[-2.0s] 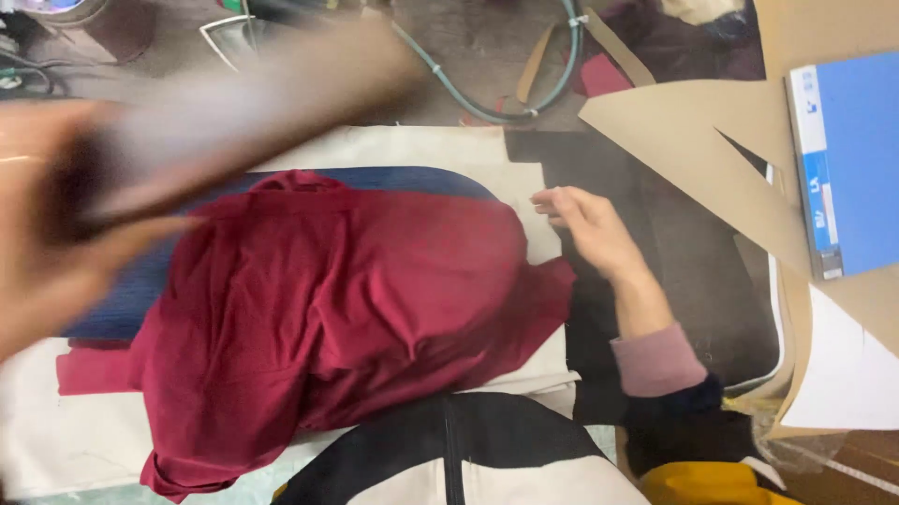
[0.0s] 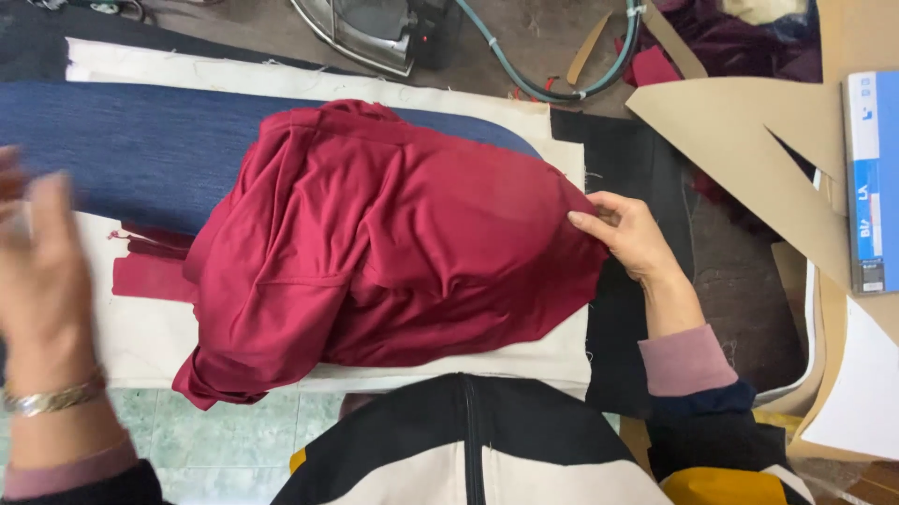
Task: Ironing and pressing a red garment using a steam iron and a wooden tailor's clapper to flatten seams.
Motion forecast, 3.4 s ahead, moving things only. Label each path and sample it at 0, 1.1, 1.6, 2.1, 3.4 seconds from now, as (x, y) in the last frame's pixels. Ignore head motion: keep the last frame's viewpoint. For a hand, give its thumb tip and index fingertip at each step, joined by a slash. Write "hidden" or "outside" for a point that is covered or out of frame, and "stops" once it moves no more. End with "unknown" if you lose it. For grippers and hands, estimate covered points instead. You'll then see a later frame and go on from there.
red garment: (386, 250) (342, 304) (372, 277) (435, 295) (424, 258)
left hand: (113, 165)/(82, 138) (335, 302)/(325, 281) (519, 288)/(530, 270) (348, 201)/(338, 183) (231, 160)/(193, 174)
right hand: (571, 216)/(568, 210) (401, 287)/(389, 276) (500, 309)/(493, 293) (575, 284)/(562, 256) (605, 221)/(590, 209)

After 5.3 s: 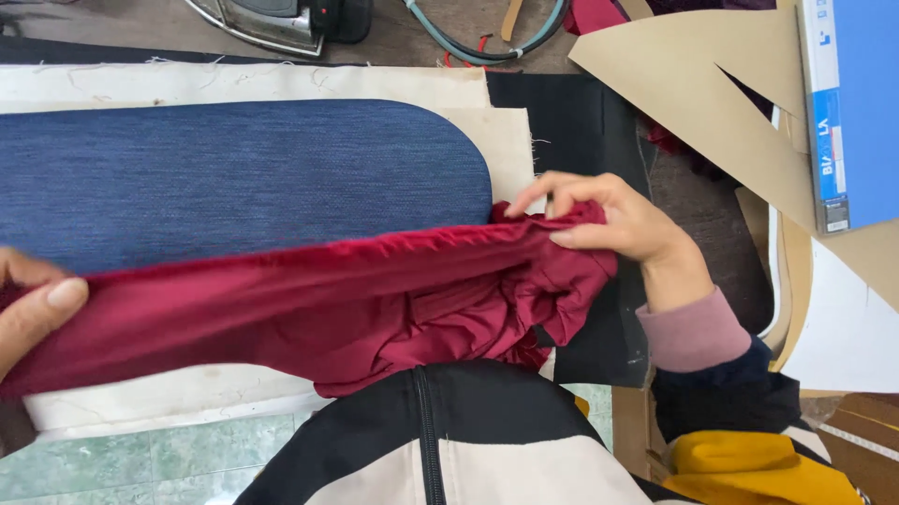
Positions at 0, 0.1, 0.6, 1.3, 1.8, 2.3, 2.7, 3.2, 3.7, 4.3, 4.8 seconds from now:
red garment: (365, 302) (363, 308) (381, 276) (384, 270) (369, 275) (369, 275) (386, 274) (368, 274) (308, 238) (318, 259) (351, 279)
steam iron: (274, 21) (274, 21) (274, 21) (274, 21) (274, 21) (274, 21) (274, 21) (274, 21) outside outside (556, 110)
right hand: (549, 235)/(566, 239) (551, 240)/(577, 232) (498, 187)/(509, 191) (497, 189)/(498, 197) (494, 181)/(491, 184) (501, 170)/(486, 140) (469, 225)/(477, 156) (482, 205)/(486, 132) outside outside (561, 56)/(596, 93)

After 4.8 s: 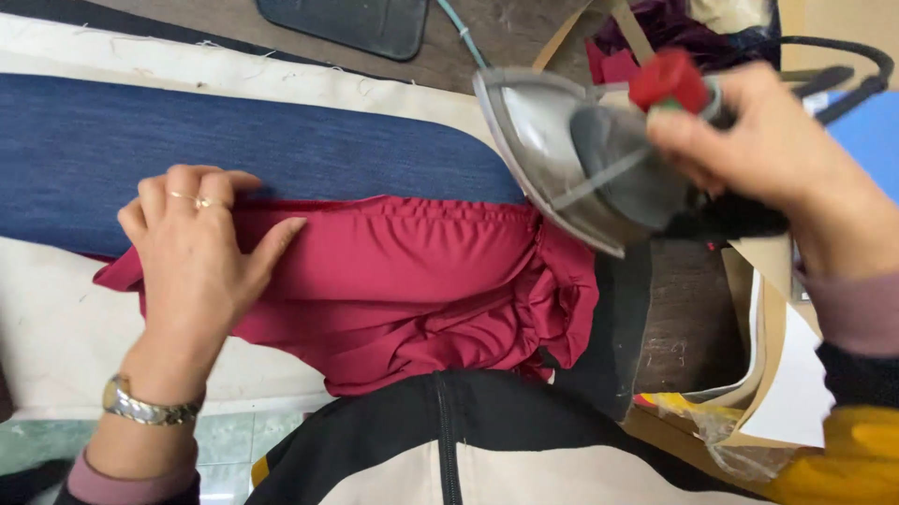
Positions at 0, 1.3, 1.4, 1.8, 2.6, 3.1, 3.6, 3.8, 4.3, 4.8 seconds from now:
red garment: (400, 288) (373, 295) (384, 295) (385, 293) (375, 301) (353, 310) (335, 313) (339, 310) (375, 294) (435, 321)
steam iron: (618, 161) (590, 259) (622, 258) (603, 259) (629, 250) (513, 282) (405, 268) (423, 264) (619, 263) (639, 211)
left hand: (303, 220)/(254, 186) (289, 206)/(256, 221) (290, 206)/(256, 219) (285, 207)/(255, 220) (287, 226)/(251, 208) (281, 224)/(254, 212) (280, 210)/(263, 212) (278, 208)/(261, 213) (288, 204)/(260, 209) (354, 274)/(348, 246)
right hand: (643, 120)/(665, 155) (589, 232)/(649, 257) (626, 225)/(680, 254) (618, 240)/(672, 259) (645, 205)/(705, 244) (529, 268)/(563, 275) (404, 261)/(473, 263) (426, 253)/(486, 256) (626, 205)/(644, 208) (648, 186)/(670, 159)

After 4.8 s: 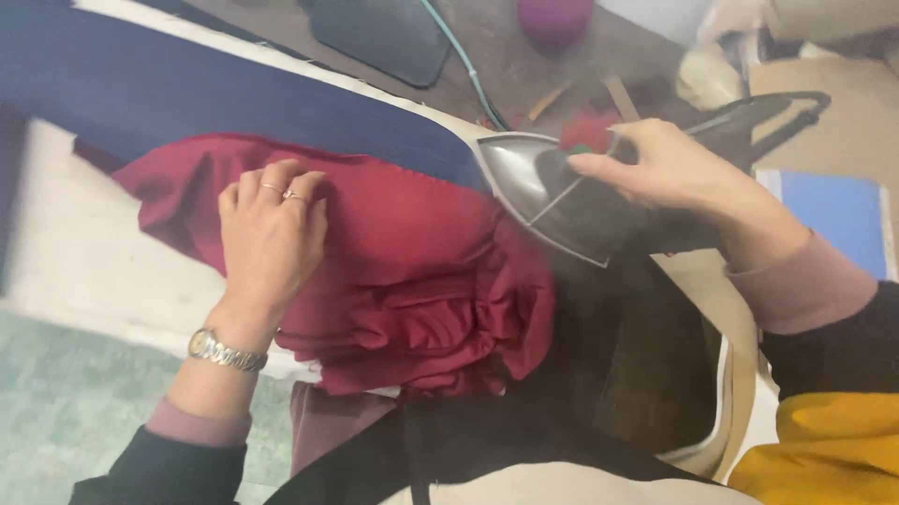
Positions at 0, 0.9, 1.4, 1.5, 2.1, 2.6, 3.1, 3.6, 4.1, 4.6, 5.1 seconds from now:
red garment: (379, 264) (407, 286) (406, 281) (404, 278) (373, 240) (373, 240) (386, 253) (375, 235) (375, 230) (360, 228) (370, 234)
steam iron: (569, 189) (512, 199) (610, 185) (596, 166) (387, 21) (374, 26) (382, 44) stops
left hand: (317, 203)/(317, 177) (291, 216)/(299, 162) (290, 200)/(308, 149) (286, 198)/(305, 147) (225, 281)/(213, 231) (219, 256)/(214, 228) (357, 163)/(360, 149) (353, 148)/(354, 146) (354, 131)/(344, 141) (339, 136)/(335, 135) (360, 153)/(357, 153)
right hand: (571, 161)/(604, 156) (504, 168)/(532, 170) (596, 146)/(644, 158) (587, 122)/(634, 138) outside outside (471, 141)/(459, 139) (469, 117)/(453, 112) (426, 134)/(414, 138) (405, 132)/(392, 131) (391, 154)/(380, 155)

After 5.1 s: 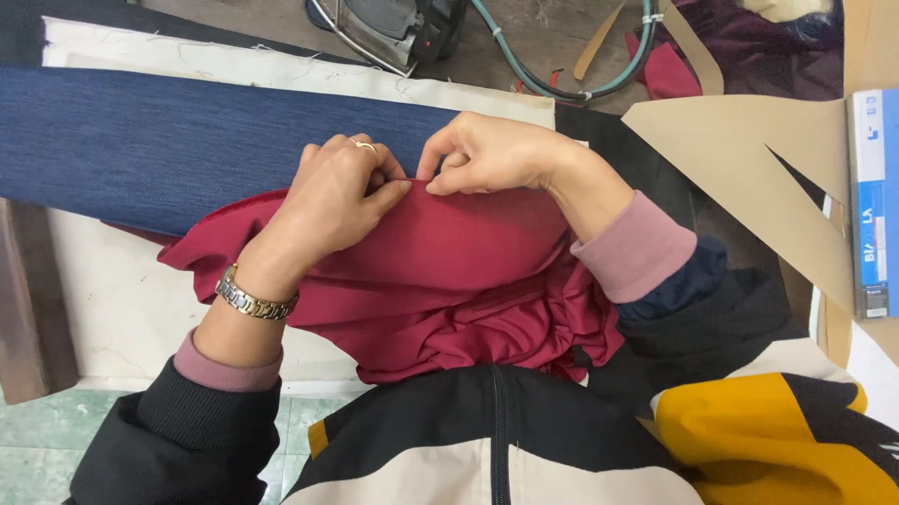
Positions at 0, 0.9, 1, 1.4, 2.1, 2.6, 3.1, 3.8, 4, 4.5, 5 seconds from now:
red garment: (428, 281) (433, 281) (434, 281) (435, 281) (435, 278) (441, 280) (439, 281) (443, 286) (440, 287) (459, 290) (560, 313)
left hand: (400, 192)/(396, 190) (400, 188)/(397, 191) (400, 188)/(396, 190) (398, 189)/(394, 191) (401, 189)/(395, 192) (401, 190)/(394, 193) (399, 189)/(393, 191) (434, 249)/(421, 174) (360, 233)/(340, 166) (309, 212)/(291, 211) (518, 304)/(485, 269)
right hand: (438, 189)/(424, 190) (457, 189)/(444, 195) (461, 189)/(449, 195) (486, 194)/(472, 198) (534, 201)/(522, 203) (566, 203)/(554, 203) (548, 198)/(539, 199) (546, 249)/(555, 186) (601, 233)/(605, 186) (633, 258)/(624, 252) (762, 236)/(736, 218)

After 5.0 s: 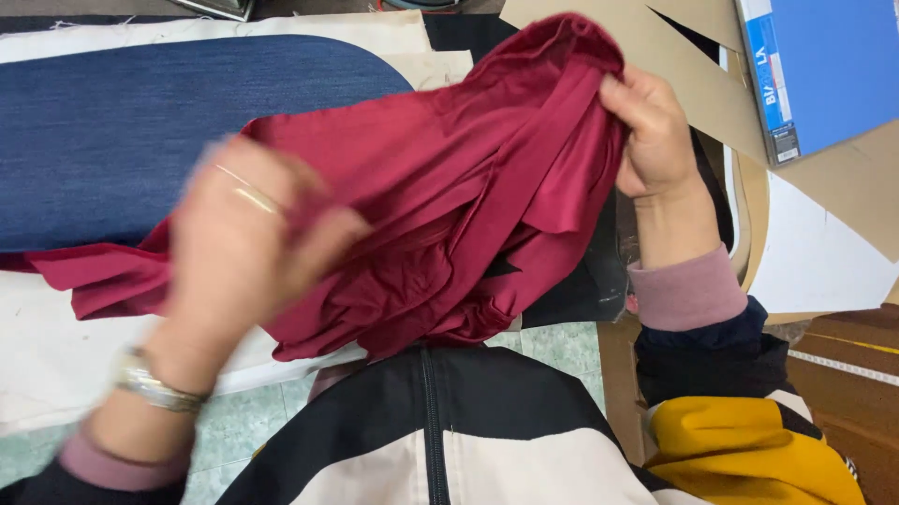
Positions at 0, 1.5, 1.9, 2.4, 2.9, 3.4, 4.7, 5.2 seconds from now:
red garment: (421, 224) (344, 229) (287, 300) outside outside (107, 302) (141, 328) outside
left hand: (359, 224)/(304, 194) (325, 278)/(296, 289) (336, 291)/(335, 283) unknown
right hand: (598, 83)/(573, 72) (521, 43)/(518, 7) (479, 302)/(416, 283) (182, 437)/(122, 431) (316, 314)/(313, 296) (367, 244)/(363, 236) (367, 229)/(370, 222) (271, 342)/(273, 328)

